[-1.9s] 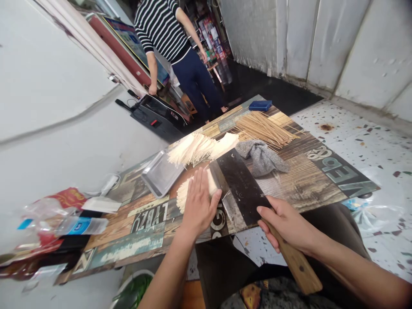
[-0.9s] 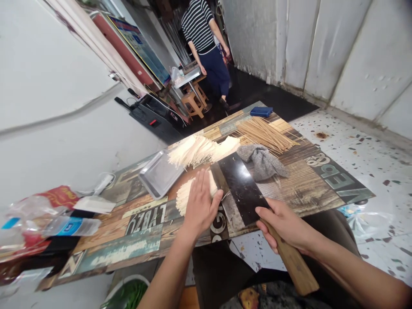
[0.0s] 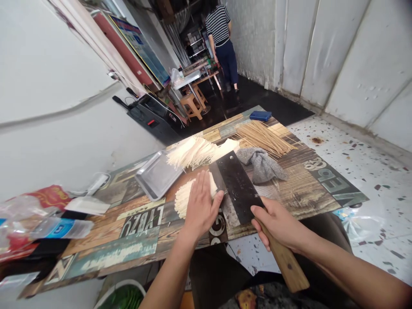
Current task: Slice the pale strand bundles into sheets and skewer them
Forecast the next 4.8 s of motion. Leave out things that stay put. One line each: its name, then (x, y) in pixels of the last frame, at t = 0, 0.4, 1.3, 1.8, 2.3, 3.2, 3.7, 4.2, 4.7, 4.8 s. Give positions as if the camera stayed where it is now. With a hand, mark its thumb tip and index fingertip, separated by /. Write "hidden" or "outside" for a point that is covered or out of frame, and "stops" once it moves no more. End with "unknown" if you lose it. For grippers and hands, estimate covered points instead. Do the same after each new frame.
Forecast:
cleaver with wooden handle: (243, 199) (234, 194) (223, 208) (194, 180) (246, 152) (244, 199) (240, 199) stops
thick bundle of pale strands: (193, 194) (190, 196) (185, 202) (188, 218) (188, 218) (202, 187) (195, 187) stops
sheet of pale strands: hidden hidden hidden (147, 158) (226, 144) stops
left hand: (220, 191)/(210, 171) (220, 192)/(208, 171) (216, 190)/(203, 171) (183, 151)/(162, 131) (238, 134)/(236, 132) (208, 199)/(207, 167) (209, 192)/(205, 171) unknown
right hand: (248, 209)/(255, 217) (241, 210)/(248, 216) (227, 221)/(230, 226) (199, 191)/(203, 195) (251, 151)/(252, 150) (251, 209)/(256, 213) (245, 210)/(252, 214) stops

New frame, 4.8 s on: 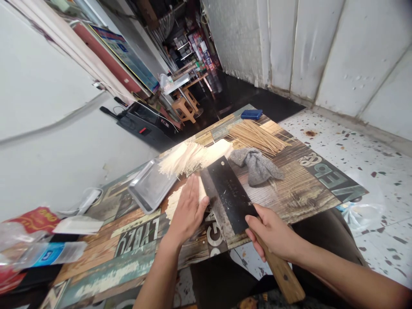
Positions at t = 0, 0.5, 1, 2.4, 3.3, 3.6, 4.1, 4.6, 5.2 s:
cleaver with wooden handle: (236, 205) (236, 205) (233, 203) (205, 214) (241, 149) (271, 161) (231, 200) (231, 195) (230, 196)
thick bundle of pale strands: (185, 198) (185, 198) (184, 198) (165, 211) (187, 200) (187, 200) (178, 204) (179, 199) (179, 199)
sheet of pale strands: hidden hidden hidden (183, 192) (217, 148) stops
right hand: (240, 217)/(248, 221) (242, 218)/(248, 225) (237, 214)/(242, 219) (209, 231)/(207, 233) (243, 153)/(245, 151) (277, 169)/(284, 173) (239, 209)/(245, 212) (240, 204)/(246, 207) (238, 203)/(246, 208)

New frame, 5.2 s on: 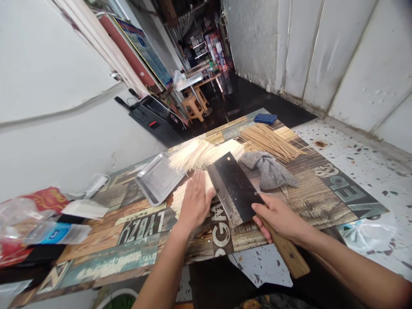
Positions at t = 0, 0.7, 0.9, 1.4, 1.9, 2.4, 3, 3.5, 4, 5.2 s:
cleaver with wooden handle: (241, 198) (239, 197) (235, 192) (225, 198) (211, 199) (167, 175) (251, 150) (330, 142) (255, 201) (243, 207)
thick bundle of pale strands: (190, 195) (189, 194) (189, 193) (185, 196) (179, 196) (191, 200) (191, 200) (191, 200) (203, 199) (193, 195)
sheet of pale strands: hidden hidden hidden hidden (196, 181) (131, 147) (227, 144) (226, 150) stops
left hand: (212, 189)/(203, 172) (211, 188)/(204, 172) (211, 186)/(204, 171) (210, 187)/(203, 170) (207, 185)/(199, 171) (154, 140)/(153, 120) (243, 134)/(236, 135) (228, 181)/(215, 147) (212, 200)/(218, 178) (212, 193)/(208, 173)
right hand: (250, 206)/(257, 212) (246, 202)/(253, 208) (244, 203)/(250, 209) (228, 206)/(232, 210) (216, 213)/(216, 215) (178, 186)/(180, 191) (252, 150)/(255, 150) (336, 153)/(344, 167) (263, 212)/(269, 216) (247, 219)/(254, 225)

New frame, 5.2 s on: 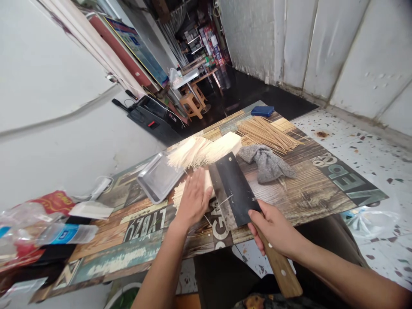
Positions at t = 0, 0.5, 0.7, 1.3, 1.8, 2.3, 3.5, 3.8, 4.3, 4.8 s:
cleaver with wooden handle: (240, 201) (240, 201) (240, 200) (240, 201) (237, 199) (229, 193) (176, 181) (186, 114) (262, 129) (280, 176)
sheet of pale strands: hidden hidden hidden hidden hidden hidden (140, 181) (142, 121) (229, 145) (216, 150)
right hand: (245, 212)/(252, 217) (246, 212)/(252, 219) (245, 212)/(252, 219) (245, 213)/(251, 220) (243, 210)/(248, 217) (236, 206)/(239, 212) (182, 192)/(190, 195) (196, 128)/(204, 126) (266, 132)/(273, 132) (291, 183)/(304, 191)

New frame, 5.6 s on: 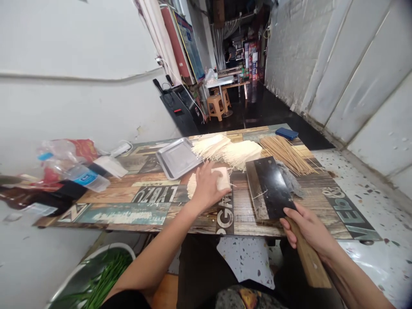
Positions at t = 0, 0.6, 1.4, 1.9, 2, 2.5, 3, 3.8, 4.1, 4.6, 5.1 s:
cleaver with wooden handle: (276, 199) (277, 198) (275, 200) (259, 188) (260, 187) (272, 197) (265, 199) (260, 200) stops
thick bundle of pale strands: (209, 183) (209, 182) (211, 184) (211, 184) (211, 184) (206, 183) (208, 183) (220, 180) stops
left hand: (229, 189)/(222, 178) (227, 179)/(225, 182) (232, 170)/(230, 173) (227, 165)/(229, 169) (221, 166)/(223, 169) (224, 197)/(225, 185) (193, 179)/(188, 173) (225, 195)/(228, 165) (221, 197)/(227, 170) (222, 192)/(227, 169) (223, 191)/(228, 170)
right hand: (280, 206)/(287, 214) (282, 207)/(288, 215) (280, 206)/(285, 215) (265, 191)/(270, 195) (266, 192)/(272, 196) (278, 204)/(287, 212) (272, 209)/(278, 217) (265, 210)/(269, 218) stops

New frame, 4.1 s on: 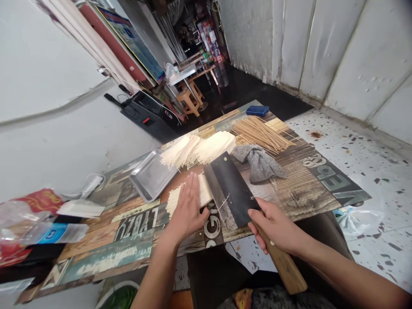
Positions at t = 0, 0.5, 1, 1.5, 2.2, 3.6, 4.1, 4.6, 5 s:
cleaver with wooden handle: (237, 201) (238, 200) (238, 200) (237, 201) (228, 195) (185, 204) (228, 140) (270, 149) (241, 194)
thick bundle of pale strands: (187, 194) (189, 192) (190, 191) (189, 191) (185, 195) hidden (193, 192) (193, 192) (179, 197)
sheet of pale strands: hidden hidden hidden hidden hidden (155, 184) (205, 133) (215, 145) (215, 145)
left hand: (204, 205)/(199, 175) (203, 200)/(200, 174) (203, 198)/(200, 174) (205, 197)/(200, 174) (207, 190)/(198, 173) (179, 182)/(163, 159) (220, 123)/(209, 119) (215, 131)/(202, 120) (204, 185)/(194, 171)
right hand: (244, 212)/(252, 216) (245, 212)/(249, 217) (246, 211)/(252, 217) (246, 211)/(251, 218) (236, 208)/(239, 212) (192, 222)/(193, 232) (227, 142)/(228, 142) (278, 156)/(286, 160) (250, 203)/(256, 209)

